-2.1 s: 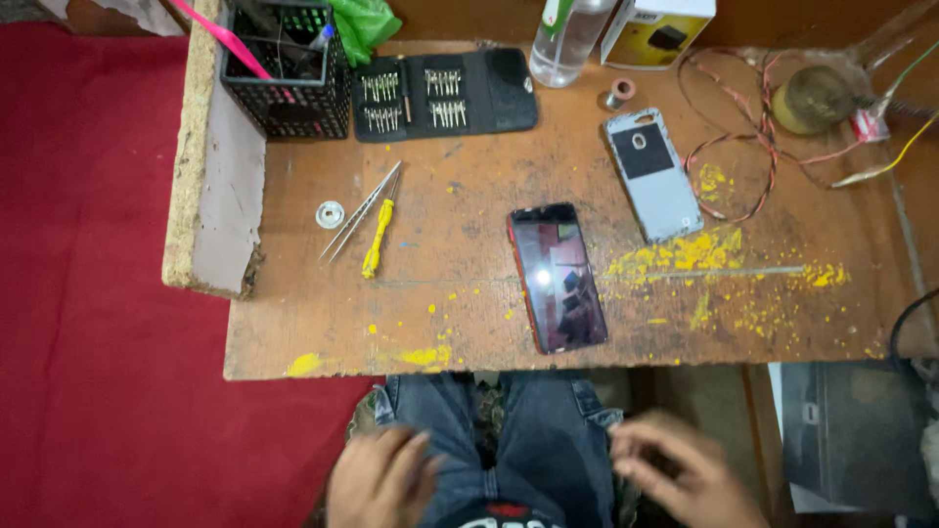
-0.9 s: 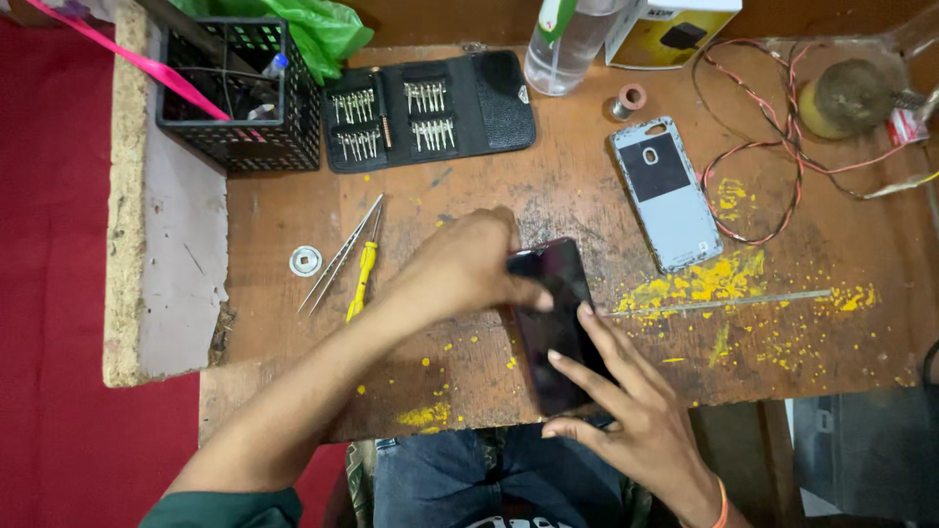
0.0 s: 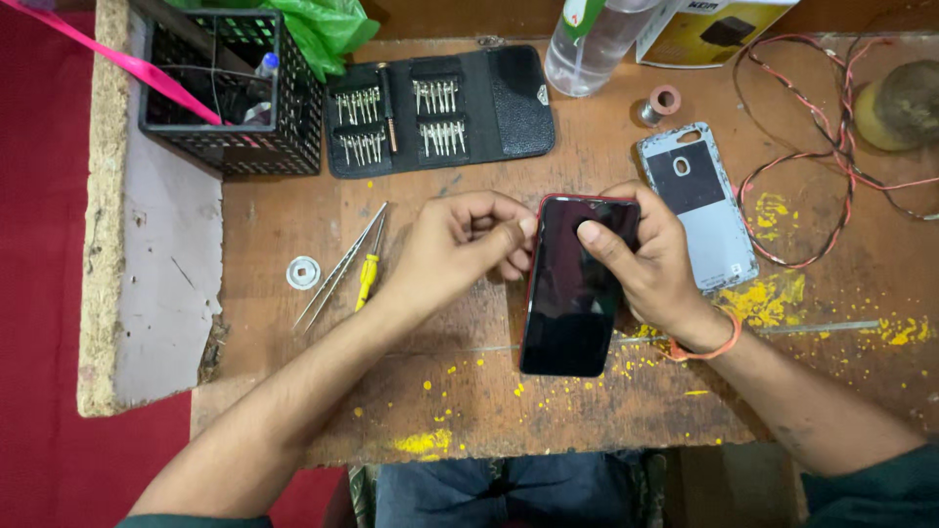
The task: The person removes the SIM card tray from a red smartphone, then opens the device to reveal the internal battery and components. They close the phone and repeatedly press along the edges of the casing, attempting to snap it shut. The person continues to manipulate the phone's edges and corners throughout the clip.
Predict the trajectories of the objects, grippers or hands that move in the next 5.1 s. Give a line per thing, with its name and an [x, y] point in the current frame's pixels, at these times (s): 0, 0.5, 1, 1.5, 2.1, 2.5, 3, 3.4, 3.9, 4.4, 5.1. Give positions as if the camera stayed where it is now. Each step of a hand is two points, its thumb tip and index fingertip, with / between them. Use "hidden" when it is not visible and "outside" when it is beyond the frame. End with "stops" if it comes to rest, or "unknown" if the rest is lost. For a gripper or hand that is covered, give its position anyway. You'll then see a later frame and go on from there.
left hand: [518, 229]/[531, 229] [528, 256]/[518, 245] [519, 239]/[517, 244] [523, 249]/[517, 253] [521, 258]/[515, 259] [514, 261]/[506, 263] [536, 249]/[516, 259] [523, 248]/[512, 260] [501, 252]/[492, 266] [521, 241]/[518, 260] [511, 248]/[502, 261]
right hand: [590, 235]/[597, 221] [579, 245]/[588, 225] [583, 241]/[596, 223] [579, 244]/[589, 227] [576, 252]/[583, 232] [578, 253]/[582, 235] [578, 246]/[584, 229] [577, 249]/[578, 233] [578, 249]/[583, 232] stops

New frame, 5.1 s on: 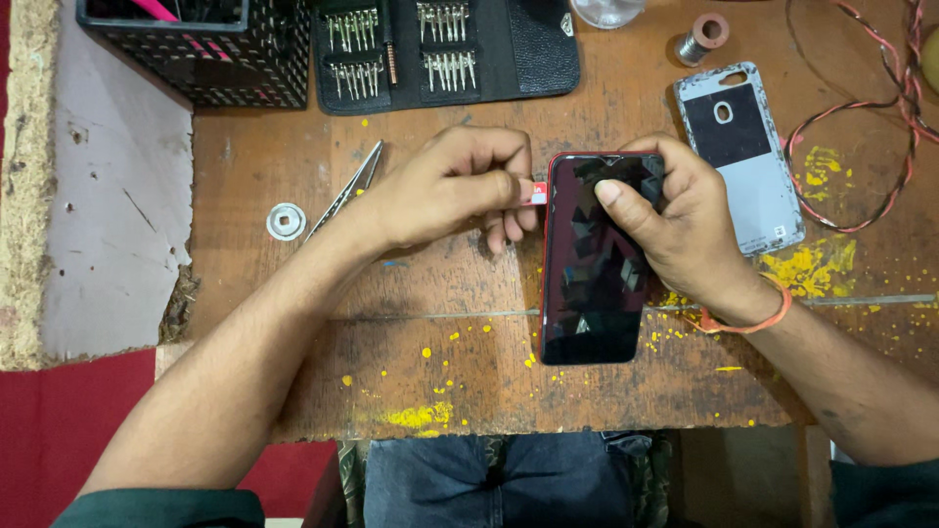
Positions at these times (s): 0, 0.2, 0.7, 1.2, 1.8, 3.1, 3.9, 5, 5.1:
red smartphone: [599, 258] [599, 256] [595, 251] [592, 253] [593, 250] [594, 298] [598, 297] [581, 309] [581, 312]
red SIM card tray: [531, 192] [535, 192] [475, 126] [267, 154] [269, 152] [302, 142] stops
left hand: [524, 186]/[512, 203] [528, 190]/[517, 204] [467, 140]/[451, 169] [263, 145]/[247, 151] [263, 129]/[244, 142] [609, 313]/[596, 151] [611, 304]/[600, 161] [574, 194]/[583, 192] [572, 191]/[585, 194]
right hand: [605, 189]/[612, 172] [605, 188]/[613, 172] [602, 180]/[608, 163] [599, 176]/[604, 160] [600, 174]/[605, 157] [609, 231]/[582, 157] [628, 341]/[564, 182] [605, 348]/[551, 191] [604, 349]/[552, 190]

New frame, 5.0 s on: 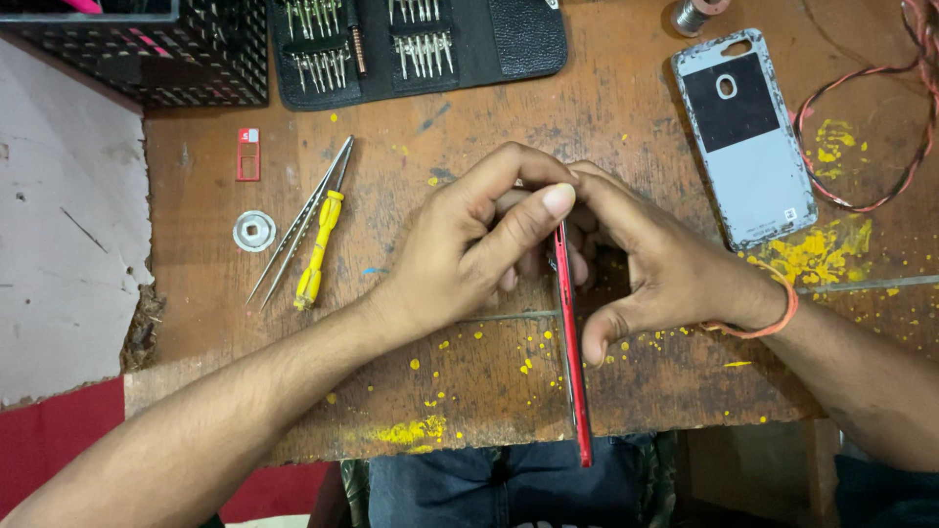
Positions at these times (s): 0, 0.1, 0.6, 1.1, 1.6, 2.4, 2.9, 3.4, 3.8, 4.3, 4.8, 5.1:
red smartphone: [571, 323] [571, 326] [579, 299] [570, 227] [576, 197] [587, 214] [584, 217] [587, 211] [588, 213] [603, 220] [625, 295] [631, 295]
left hand: [558, 200]/[569, 194] [556, 197]/[571, 197] [565, 208]/[545, 149] [545, 200]/[530, 115] [561, 215]/[490, 60] [562, 224]/[565, 175] [558, 222]/[530, 185] [552, 213]/[494, 183] [545, 202]/[519, 103] [584, 270]/[570, 146] [593, 288]/[566, 192] [584, 288]/[558, 206]
right hand: [598, 366]/[534, 191] [597, 366]/[535, 191] [609, 295]/[564, 166] [609, 200]/[629, 70] [586, 241]/[578, 196] [588, 249]/[579, 220] [587, 252]/[578, 220] [590, 247]/[575, 208] [590, 244]/[575, 197] [625, 236]/[576, 114] [676, 352]/[559, 285] [687, 348]/[567, 290]

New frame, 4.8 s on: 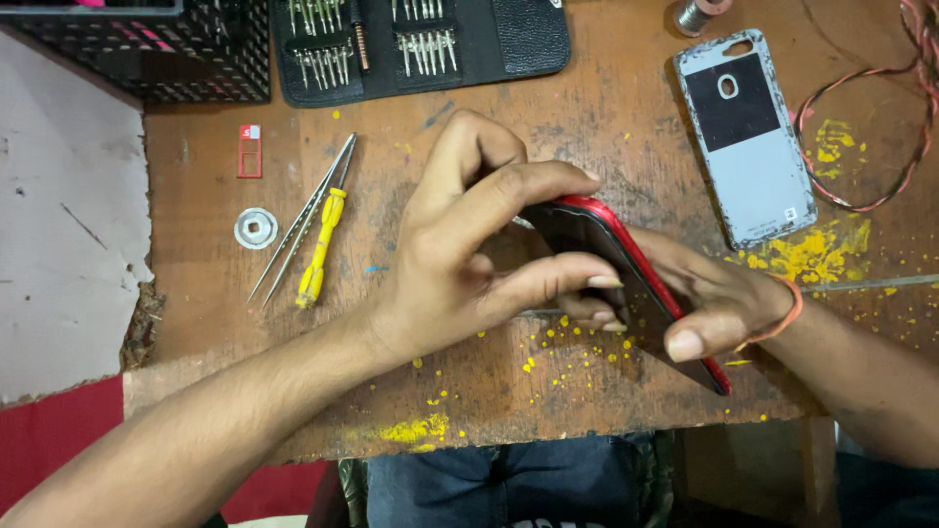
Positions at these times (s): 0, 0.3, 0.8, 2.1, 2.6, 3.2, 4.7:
red smartphone: [631, 290] [636, 290] [556, 229] [641, 152] stops
left hand: [599, 283]/[575, 187] [590, 283]/[566, 201] [538, 171]/[515, 127] [553, 232]/[574, 197] [550, 229]/[566, 208] [549, 237]/[569, 199] [551, 221]/[572, 197]
right hand: [681, 348]/[562, 280] [693, 343]/[571, 285] [638, 247]/[546, 203] [675, 153]/[626, 136] [676, 160]/[645, 148] [680, 155]/[650, 153] [674, 154]/[657, 120]

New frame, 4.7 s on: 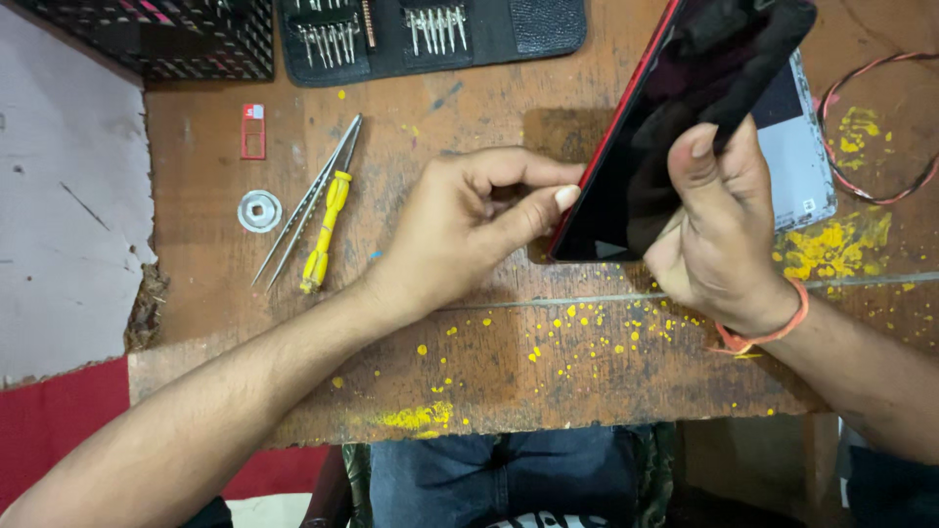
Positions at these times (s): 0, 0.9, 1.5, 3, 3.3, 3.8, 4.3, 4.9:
red smartphone: [668, 125] [678, 121] [677, 122] [626, 186] [621, 187] [615, 209] [689, 249] [718, 227]
left hand: [564, 199]/[587, 174] [553, 230]/[579, 209] [562, 211]/[582, 195] [552, 166]/[572, 67] [548, 167]/[568, 73] [556, 181]/[582, 74] [588, 200]/[619, 99] [601, 254]/[628, 176]
right hand: [699, 129]/[681, 92] [725, 113]/[692, 100] [715, 122]/[689, 114] [651, 185]/[606, 125] [647, 187]/[602, 133] [655, 175]/[593, 140] [707, 199]/[635, 225] [713, 175]/[661, 201]

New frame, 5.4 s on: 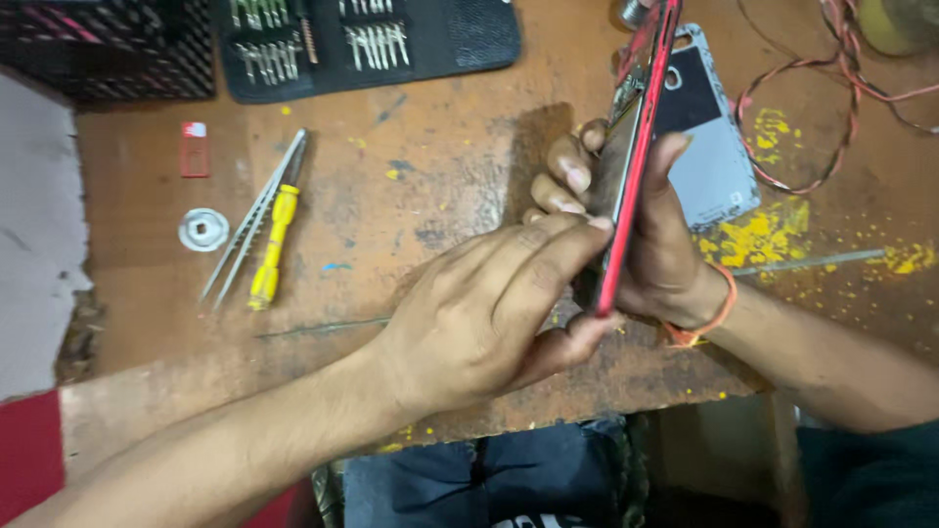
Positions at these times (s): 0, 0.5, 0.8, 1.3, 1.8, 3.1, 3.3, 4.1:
red smartphone: [628, 154] [555, 198] [563, 248] [580, 173] [586, 178] [573, 186] [571, 195] [555, 222]
left hand: [594, 319]/[584, 228] [521, 250]/[511, 174] [532, 258]/[534, 186] [489, 217]/[517, 179] [490, 243]/[516, 206] [490, 223]/[502, 228] [493, 207]/[508, 208] [491, 193]/[496, 120]
right hand: [684, 140]/[591, 158] [532, 260]/[720, 56] [495, 292]/[558, 159] [517, 256]/[608, 77] [518, 252]/[622, 84] [512, 281]/[611, 98] [515, 278]/[602, 103] [510, 277]/[596, 85]

